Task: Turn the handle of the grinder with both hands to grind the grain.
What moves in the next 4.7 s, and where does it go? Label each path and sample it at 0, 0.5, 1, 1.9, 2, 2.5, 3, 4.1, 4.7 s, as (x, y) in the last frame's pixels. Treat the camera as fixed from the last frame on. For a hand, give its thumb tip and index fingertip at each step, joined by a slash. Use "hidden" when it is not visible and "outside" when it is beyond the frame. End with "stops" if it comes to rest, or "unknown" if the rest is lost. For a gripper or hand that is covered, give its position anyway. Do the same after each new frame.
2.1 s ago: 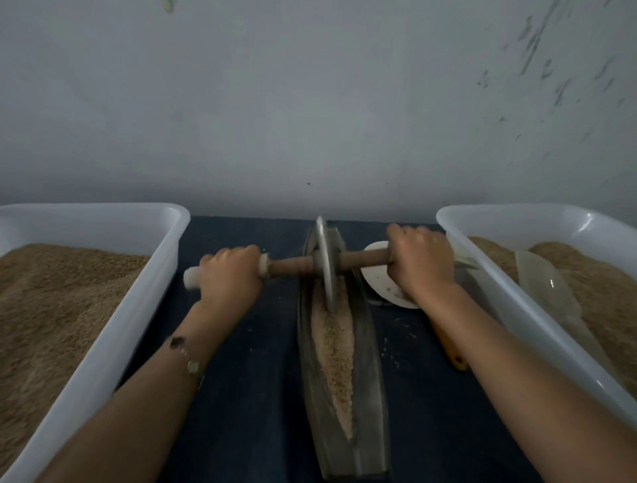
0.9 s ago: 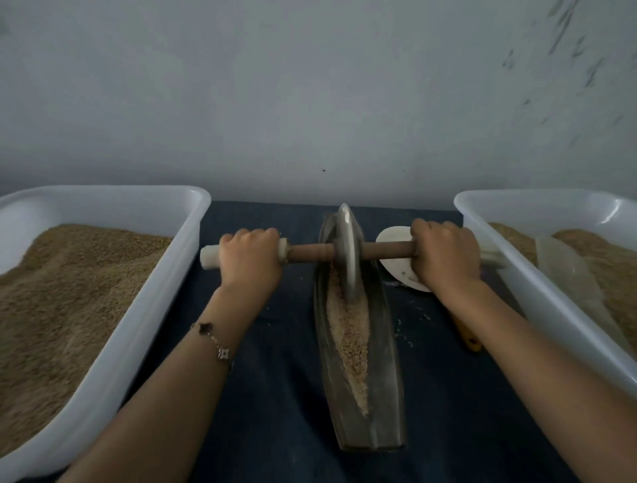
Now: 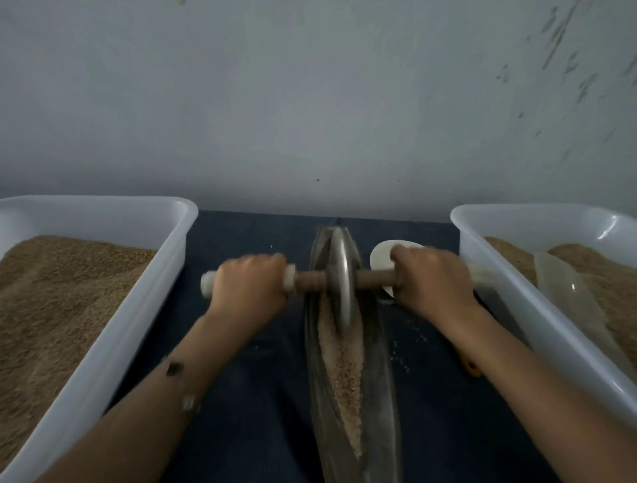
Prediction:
metal grinding wheel with wooden handle: (341, 279) (351, 321) (345, 301) (355, 341) (347, 312) (349, 295) (352, 336) (353, 342) (338, 252)
left hand: (281, 277)/(277, 276) (262, 330)/(256, 326) (257, 312)/(253, 313) (245, 350)/(242, 352) (252, 321)/(252, 319) (262, 295)/(259, 291) (247, 353)/(245, 347) (241, 363)/(245, 351) (263, 250)/(261, 254)
right hand: (399, 279)/(403, 268) (433, 324)/(430, 317) (423, 292)/(424, 290) (449, 340)/(436, 304) (431, 311)/(426, 279) (424, 292)/(421, 277) (449, 339)/(439, 317) (460, 363)/(445, 337) (420, 248)/(411, 246)

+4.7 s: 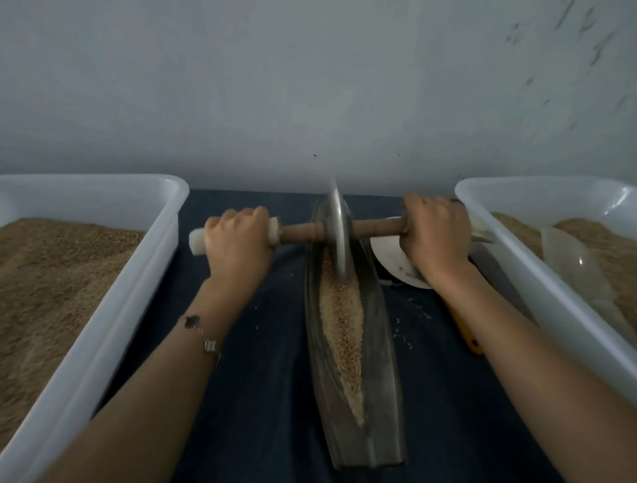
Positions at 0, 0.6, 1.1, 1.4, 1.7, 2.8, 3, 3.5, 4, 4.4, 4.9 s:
metal grinding wheel with wooden handle: (338, 230) (341, 296) (335, 242) (357, 326) (352, 298) (353, 294) (346, 241) (365, 333) (340, 246) (340, 287) (350, 289)
left hand: (260, 230)/(257, 233) (254, 299)/(244, 305) (254, 249)/(253, 252) (251, 348)/(251, 339) (261, 320)/(260, 311) (256, 318)/(258, 309) (272, 238)/(272, 235) (251, 355)/(255, 345) (265, 247)/(262, 249) (260, 307)/(254, 303) (254, 306)/(257, 299)
right hand: (423, 225)/(414, 223) (437, 301)/(439, 286) (421, 230)/(412, 223) (440, 335)/(429, 314) (411, 313)/(413, 296) (407, 296)/(406, 288) (389, 243)/(388, 228) (433, 344)/(428, 330) (397, 240)/(395, 236) (410, 272)/(408, 273) (416, 289)/(413, 282)

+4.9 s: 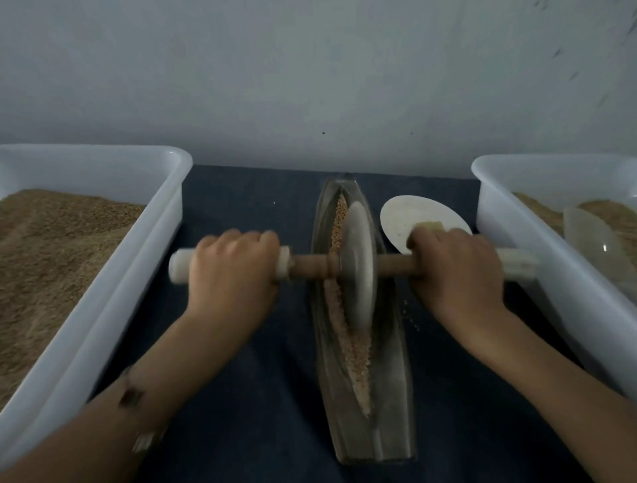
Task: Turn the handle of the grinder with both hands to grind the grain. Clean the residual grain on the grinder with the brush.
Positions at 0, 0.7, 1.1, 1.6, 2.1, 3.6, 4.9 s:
metal grinding wheel with wooden handle: (358, 266) (365, 307) (351, 254) (344, 235) (363, 295) (361, 304) (362, 305)
orange-handled brush: (429, 228) (429, 228) (429, 228) (429, 228) (429, 228) (429, 228) (378, 189)
left hand: (259, 281)/(261, 273) (252, 323)/(250, 315) (258, 265)/(261, 257) (257, 241)/(257, 243) (244, 310)/(251, 300) (251, 337)/(247, 326) (255, 323)/(248, 321)
right hand: (427, 268)/(424, 260) (455, 325)/(447, 303) (428, 245)/(422, 245) (432, 222)/(426, 222) (467, 304)/(457, 295) (459, 248)/(475, 247) (377, 195)/(375, 200)

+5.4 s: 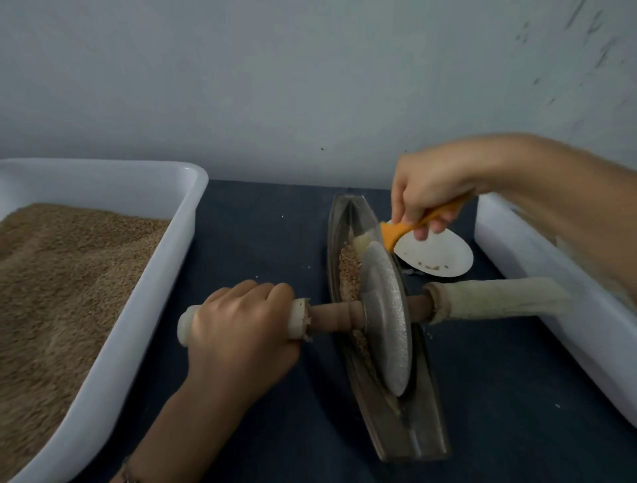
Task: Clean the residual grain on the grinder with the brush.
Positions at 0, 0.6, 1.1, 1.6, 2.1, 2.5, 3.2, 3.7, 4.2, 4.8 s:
metal grinding wheel with wooden handle: (384, 315) (385, 314) (385, 313) (384, 313) (381, 312) (382, 312) (382, 311) (384, 309) (368, 278) (358, 252)
orange-handled brush: (406, 227) (402, 215) (406, 200) (398, 258) (375, 235) (403, 229) (381, 246) (407, 209) outside (489, 345)
left hand: (278, 338)/(274, 335) (282, 338)/(277, 333) (283, 329)/(274, 334) (281, 334)/(273, 334) (276, 339)/(274, 335) (278, 342)/(274, 336) (277, 341)/(273, 336) (276, 340)/(274, 333) (286, 277)/(282, 276) (293, 279)/(289, 245)
right hand: (407, 216)/(400, 223) (398, 205)/(394, 212) (402, 190)/(398, 196) (393, 251)/(390, 254) (384, 243)/(391, 245) (401, 218)/(407, 226) (394, 250)/(398, 251) (413, 209)/(405, 213) outside/(584, 261) (468, 318)/(471, 327)

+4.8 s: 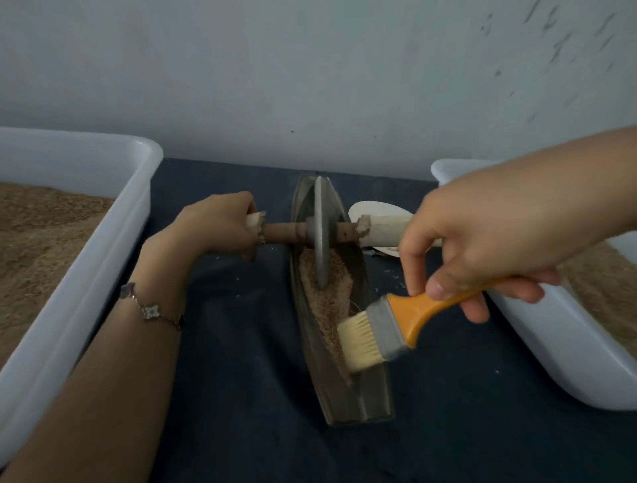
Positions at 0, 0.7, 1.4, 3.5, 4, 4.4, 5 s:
metal grinding wheel with wooden handle: (321, 232) (328, 233) (331, 233) (329, 217) (327, 214) (329, 217) (330, 219)
orange-handled brush: (423, 308) (372, 278) (379, 255) hidden hidden hidden (397, 282)
left hand: (255, 259)/(251, 225) (257, 257)/(252, 230) (258, 256)/(254, 228) (264, 237)/(255, 211) stops
right hand: (414, 288)/(417, 297) (370, 254)/(374, 263) (375, 237)/(383, 243) unknown

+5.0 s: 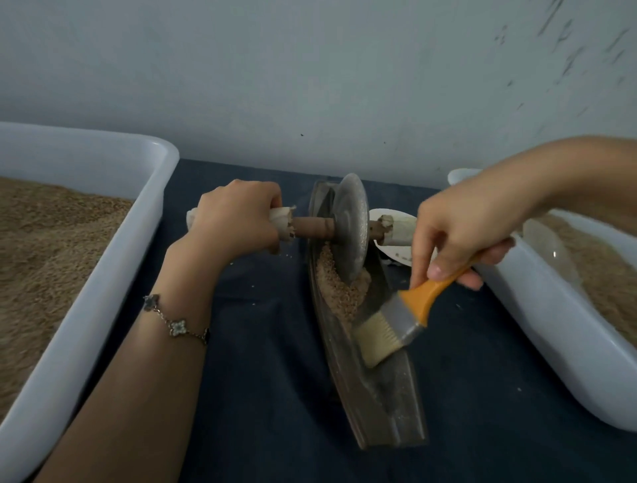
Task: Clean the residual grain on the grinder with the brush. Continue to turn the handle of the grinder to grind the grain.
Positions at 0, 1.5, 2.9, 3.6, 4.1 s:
metal grinding wheel with wooden handle: (349, 228) (351, 229) (349, 234) (345, 236) (373, 322)
orange-handled brush: (423, 297) (494, 249) (436, 260) (441, 255) (445, 252)
left hand: (279, 245)/(272, 218) (278, 241)/(273, 216) (277, 240)/(274, 218) (287, 241)/(272, 227) (288, 317)/(268, 304)
right hand: (426, 271)/(411, 288) (494, 227)/(490, 247) (448, 267)/(438, 259) (394, 247)/(401, 234) (455, 353)/(445, 315)

